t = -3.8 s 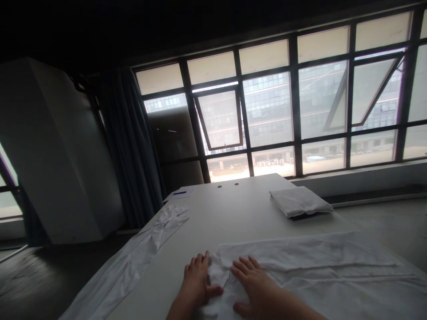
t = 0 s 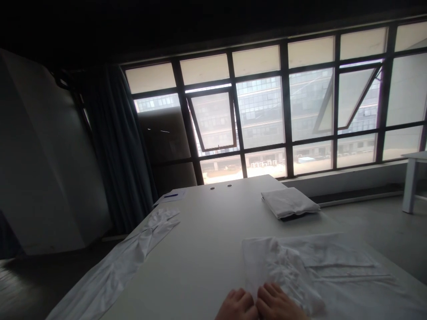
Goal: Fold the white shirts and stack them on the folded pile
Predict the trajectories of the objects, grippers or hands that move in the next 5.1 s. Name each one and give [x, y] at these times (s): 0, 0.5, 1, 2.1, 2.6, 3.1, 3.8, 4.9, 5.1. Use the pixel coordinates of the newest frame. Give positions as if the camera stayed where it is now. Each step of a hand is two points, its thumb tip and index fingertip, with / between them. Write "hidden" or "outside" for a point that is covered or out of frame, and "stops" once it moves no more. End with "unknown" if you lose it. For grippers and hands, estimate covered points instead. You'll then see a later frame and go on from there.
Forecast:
white shirt: [319, 277] [291, 261] [290, 262] [287, 264] [287, 263] [288, 263] [287, 262] [290, 261] [291, 261]
left hand: [259, 316]/[251, 312] [231, 307]/[236, 293] [235, 296]/[244, 292] outside outside outside/[242, 319] [235, 294]/[241, 293] [225, 290]/[234, 289] [231, 291]/[238, 291]
right hand: [255, 305]/[259, 307] [252, 293]/[249, 289] [265, 296]/[256, 301] [282, 310]/[273, 308] [282, 309]/[274, 308] [282, 311]/[275, 309] [272, 307]/[258, 298] [270, 296]/[262, 292] [268, 292]/[259, 288]

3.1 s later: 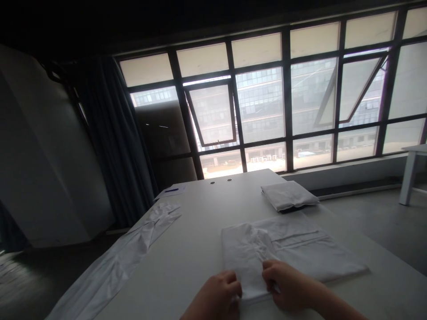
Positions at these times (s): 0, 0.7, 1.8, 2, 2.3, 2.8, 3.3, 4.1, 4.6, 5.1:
left hand: [234, 310]/[241, 303] [234, 281]/[240, 280] [225, 278]/[234, 277] [231, 278]/[238, 279] [230, 283]/[239, 277] unknown
right hand: [279, 296]/[272, 295] [270, 292]/[257, 284] [268, 283]/[261, 279] [266, 279]/[258, 275] [267, 280]/[259, 277] [267, 280]/[259, 277] [267, 280]/[262, 283] [268, 279]/[263, 283] [270, 283]/[263, 287] [270, 285]/[263, 288]

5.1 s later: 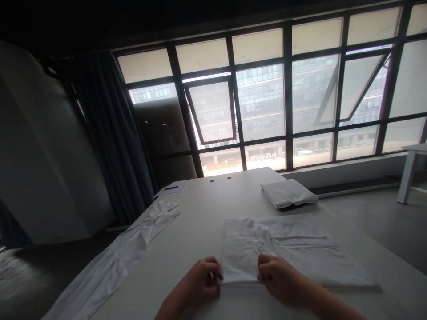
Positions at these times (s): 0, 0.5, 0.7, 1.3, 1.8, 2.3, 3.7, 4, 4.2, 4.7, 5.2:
white shirt: [291, 250] [291, 250] [291, 251] [291, 250] [290, 249] [289, 250] [288, 267] [288, 266] [289, 263] [288, 269] [289, 270]
left hand: [214, 289]/[222, 284] [219, 291]/[224, 284] [216, 288]/[223, 285] [219, 293]/[223, 285] [216, 289]/[220, 292] [222, 287]/[219, 291] [219, 254]/[221, 248] [216, 247]/[215, 259] [215, 249]/[214, 259] [210, 250]/[209, 262] [211, 250]/[209, 258]

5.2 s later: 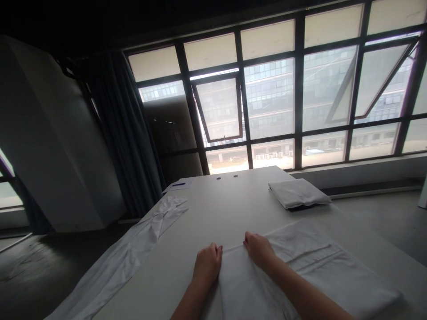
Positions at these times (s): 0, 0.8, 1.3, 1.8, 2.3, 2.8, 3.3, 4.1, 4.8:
white shirt: [302, 271] [301, 270] [301, 270] [301, 271] [307, 272] [310, 271] [311, 272] [308, 268] [309, 268]
left hand: [220, 246]/[218, 254] [217, 247]/[218, 252] [215, 249]/[217, 247] [217, 251]/[218, 243] [222, 258]/[220, 246] [222, 247]/[220, 238] [225, 248]/[223, 237] [226, 240]/[224, 230] [225, 250]/[225, 238]
right hand: [246, 241]/[246, 242] [247, 238]/[247, 241] [248, 239]/[246, 239] [248, 238]/[246, 239] [251, 237]/[248, 237] [254, 233]/[252, 234] stops

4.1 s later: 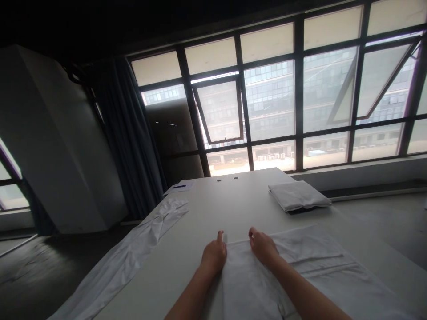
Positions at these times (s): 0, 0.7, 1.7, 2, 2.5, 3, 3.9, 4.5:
left hand: [223, 243]/[222, 233] [222, 253]/[223, 241] [227, 253]/[227, 245] [226, 260]/[225, 249] [226, 260]/[225, 247] [224, 262]/[224, 243] [224, 273]/[230, 252] [220, 282]/[227, 257]
right hand: [253, 237]/[251, 237] [252, 237]/[251, 237] [249, 236]/[250, 234] [233, 260]/[233, 247] [233, 254]/[235, 242] [233, 264]/[232, 248] [235, 261]/[232, 246] [230, 279]/[228, 260]

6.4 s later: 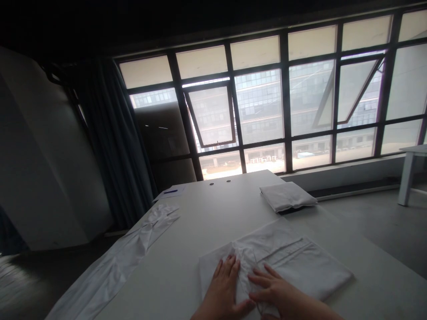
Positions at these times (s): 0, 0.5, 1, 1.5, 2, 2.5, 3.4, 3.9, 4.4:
white shirt: [277, 265] [273, 270] [271, 274] [272, 274] [275, 277] [277, 274] [239, 284] [239, 291] [238, 281]
left hand: [253, 309]/[242, 262] [252, 308]/[243, 263] outside/[244, 274] [255, 313]/[260, 281] [264, 303]/[258, 265] [272, 315]/[263, 265] [201, 258]/[210, 270] [207, 254]/[207, 258] [206, 253]/[207, 259]
right hand: outside/[251, 302] [300, 240]/[309, 243] [299, 235]/[307, 245] [296, 236]/[298, 239] [298, 240]/[303, 247] [293, 230]/[293, 235] [218, 284]/[216, 273] [231, 247]/[229, 244] [241, 238]/[249, 246]

